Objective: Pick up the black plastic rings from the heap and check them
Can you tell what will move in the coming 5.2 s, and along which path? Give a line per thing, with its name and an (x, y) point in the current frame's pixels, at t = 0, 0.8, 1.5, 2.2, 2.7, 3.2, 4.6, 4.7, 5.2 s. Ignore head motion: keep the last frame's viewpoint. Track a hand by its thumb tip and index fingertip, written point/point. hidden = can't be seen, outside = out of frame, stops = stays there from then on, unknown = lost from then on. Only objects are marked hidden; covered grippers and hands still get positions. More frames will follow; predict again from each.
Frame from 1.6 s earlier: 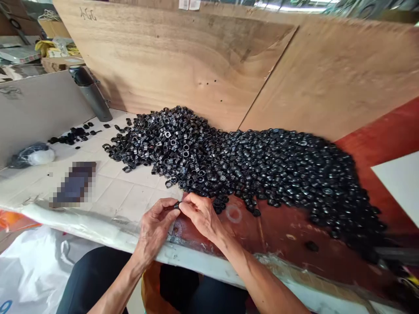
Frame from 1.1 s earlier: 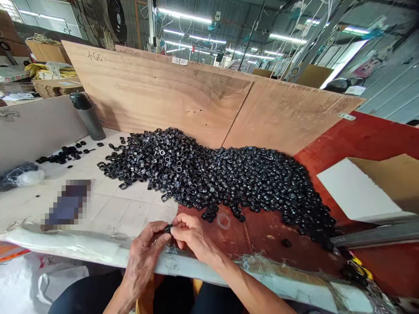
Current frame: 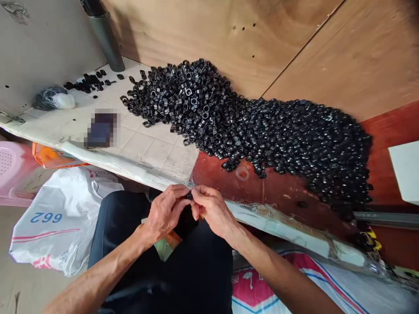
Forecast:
black plastic ring: hidden hidden hidden hidden hidden (200, 182) (206, 176) stops
left hand: (190, 200)/(188, 195) (152, 125)/(139, 117) (176, 121)/(164, 115) (195, 139)/(181, 129) (201, 150)/(184, 131) (203, 189)/(196, 183) (206, 181)/(203, 173) (207, 181)/(205, 175) (206, 180)/(206, 174)
right hand: (192, 189)/(193, 200) (201, 195)/(202, 201) (203, 190)/(205, 196) (216, 157)/(220, 147) (216, 158)/(217, 151) (224, 170)/(224, 175) (215, 175)/(207, 174) (215, 176)/(206, 174) (215, 174)/(211, 174)

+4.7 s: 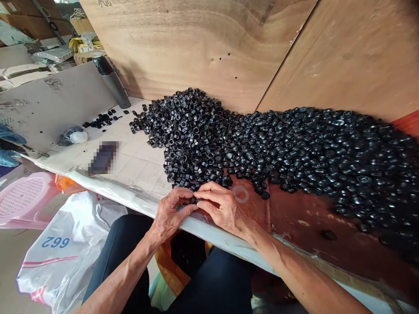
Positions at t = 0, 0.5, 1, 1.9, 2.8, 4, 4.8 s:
black plastic ring: (193, 201) (195, 198) (197, 197) (194, 198) (195, 204) (202, 215) (202, 215)
right hand: (201, 200)/(192, 198) (201, 197)/(196, 198) (200, 199)/(196, 192) (196, 206)/(202, 210) (202, 203)/(200, 208) (204, 198)/(193, 197) (202, 199)/(197, 198)

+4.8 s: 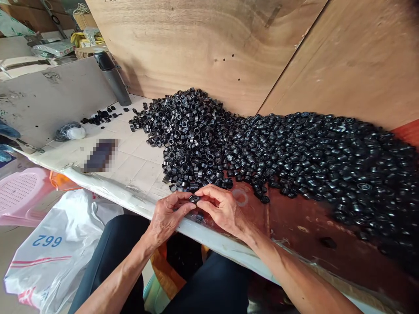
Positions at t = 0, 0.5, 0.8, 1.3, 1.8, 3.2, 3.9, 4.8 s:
left hand: (193, 205)/(192, 198) (191, 206)/(192, 198) (191, 206)/(192, 199) (189, 205)/(190, 199) (190, 206)/(191, 200) (192, 211)/(199, 207) (186, 194)/(189, 189) (191, 211)/(190, 198)
right hand: (201, 201)/(196, 200) (198, 201)/(193, 194) (199, 203)/(194, 203) (197, 203)/(196, 204) (200, 201)/(200, 208) (200, 202)/(205, 213) (207, 199)/(201, 197) (202, 206)/(194, 205)

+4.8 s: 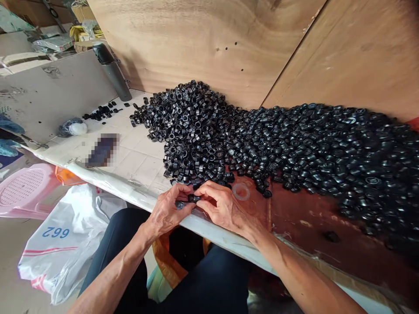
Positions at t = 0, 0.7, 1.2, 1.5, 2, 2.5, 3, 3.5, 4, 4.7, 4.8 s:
left hand: (192, 205)/(191, 192) (193, 198)/(191, 189) (194, 202)/(193, 194) (193, 202)/(192, 194) (192, 199)/(190, 192) (191, 200)/(190, 192) (194, 202)/(194, 195) (195, 201)/(194, 195) (196, 206)/(198, 205) (196, 200)/(194, 197) (196, 201)/(194, 197)
right hand: (202, 199)/(194, 198) (201, 195)/(195, 193) (200, 195)/(197, 185) (201, 196)/(199, 202) (198, 197)/(199, 199) (199, 196)/(197, 199) (200, 192)/(200, 204) (200, 190)/(199, 196) (212, 211)/(220, 206) (201, 203)/(197, 198) (202, 202)/(197, 200)

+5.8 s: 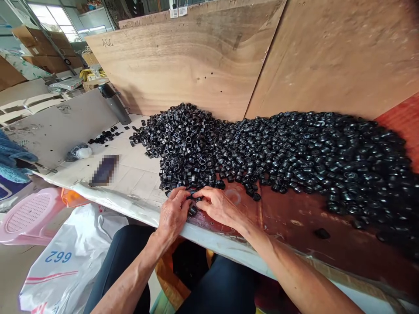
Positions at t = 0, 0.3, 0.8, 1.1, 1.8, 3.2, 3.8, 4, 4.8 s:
left hand: (187, 200)/(192, 196) (189, 201)/(187, 195) (186, 205)/(183, 197) (184, 205)/(182, 206) (187, 209)/(186, 202) (188, 206)/(185, 209) (186, 210)/(189, 202) stops
right hand: (200, 203)/(192, 199) (198, 201)/(194, 196) (194, 202)/(190, 201) (193, 204)/(192, 201) (193, 201)/(189, 197) (192, 202)/(190, 203) (194, 198)/(193, 207) (191, 204)/(197, 213) (192, 202)/(191, 204)

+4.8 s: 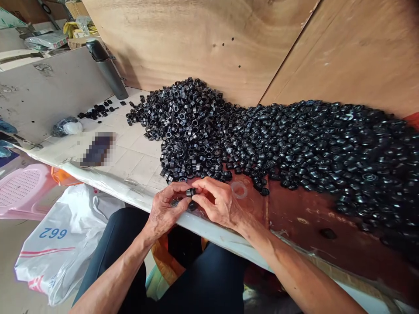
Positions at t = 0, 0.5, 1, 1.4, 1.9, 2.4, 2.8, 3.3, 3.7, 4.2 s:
left hand: (188, 199)/(190, 190) (188, 200)/(192, 192) (188, 198)/(190, 192) (190, 202)/(195, 197) (188, 236)/(188, 241) (192, 183)/(196, 182) (190, 191)/(195, 183) stops
right hand: (196, 193)/(195, 195) (195, 192)/(197, 197) (196, 195)/(195, 195) (195, 192)/(201, 199) (194, 223)/(195, 223) (222, 182)/(221, 179) (209, 190)/(199, 191) (206, 186)/(206, 184) (203, 190)/(196, 189) (203, 189)/(199, 185)

